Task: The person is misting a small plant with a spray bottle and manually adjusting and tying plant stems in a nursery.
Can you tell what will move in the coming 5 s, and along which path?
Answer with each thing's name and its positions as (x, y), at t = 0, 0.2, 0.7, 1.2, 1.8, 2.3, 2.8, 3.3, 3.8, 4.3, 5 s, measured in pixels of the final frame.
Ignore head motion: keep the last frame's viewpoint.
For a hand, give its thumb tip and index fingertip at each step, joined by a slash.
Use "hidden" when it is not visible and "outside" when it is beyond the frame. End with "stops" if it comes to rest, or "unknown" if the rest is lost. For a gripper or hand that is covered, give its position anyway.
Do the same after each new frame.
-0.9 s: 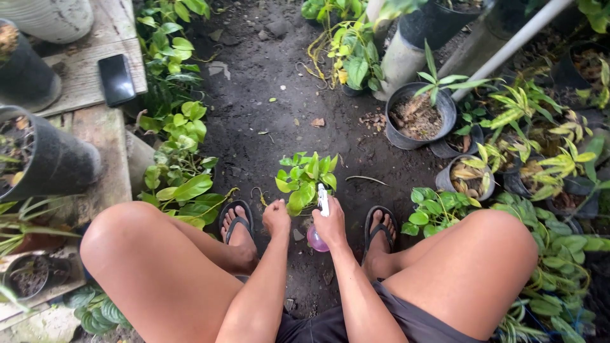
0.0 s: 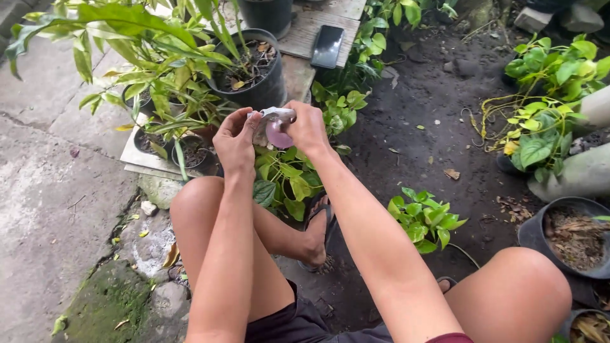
pink spray bottle with white trigger: (277, 129) (272, 123) (265, 122) stops
left hand: (261, 113)/(251, 108) (238, 111)/(230, 106) (376, 190)/(383, 204) (405, 219)/(386, 212) (401, 205)/(384, 199) (400, 204)/(387, 196) (397, 206)/(393, 198) (399, 204)/(394, 195) (402, 208)/(395, 205) (413, 215)/(402, 208) (408, 205)/(405, 200)
right hand: (279, 126)/(279, 114) (284, 121)/(281, 94) (449, 212)/(444, 216) (441, 236)/(443, 239) (448, 227)/(448, 229) (449, 225)/(448, 227) (429, 225)/(447, 214) (440, 228)/(446, 218) (431, 227)/(438, 224) (435, 215)/(445, 206) (429, 217)/(434, 212)

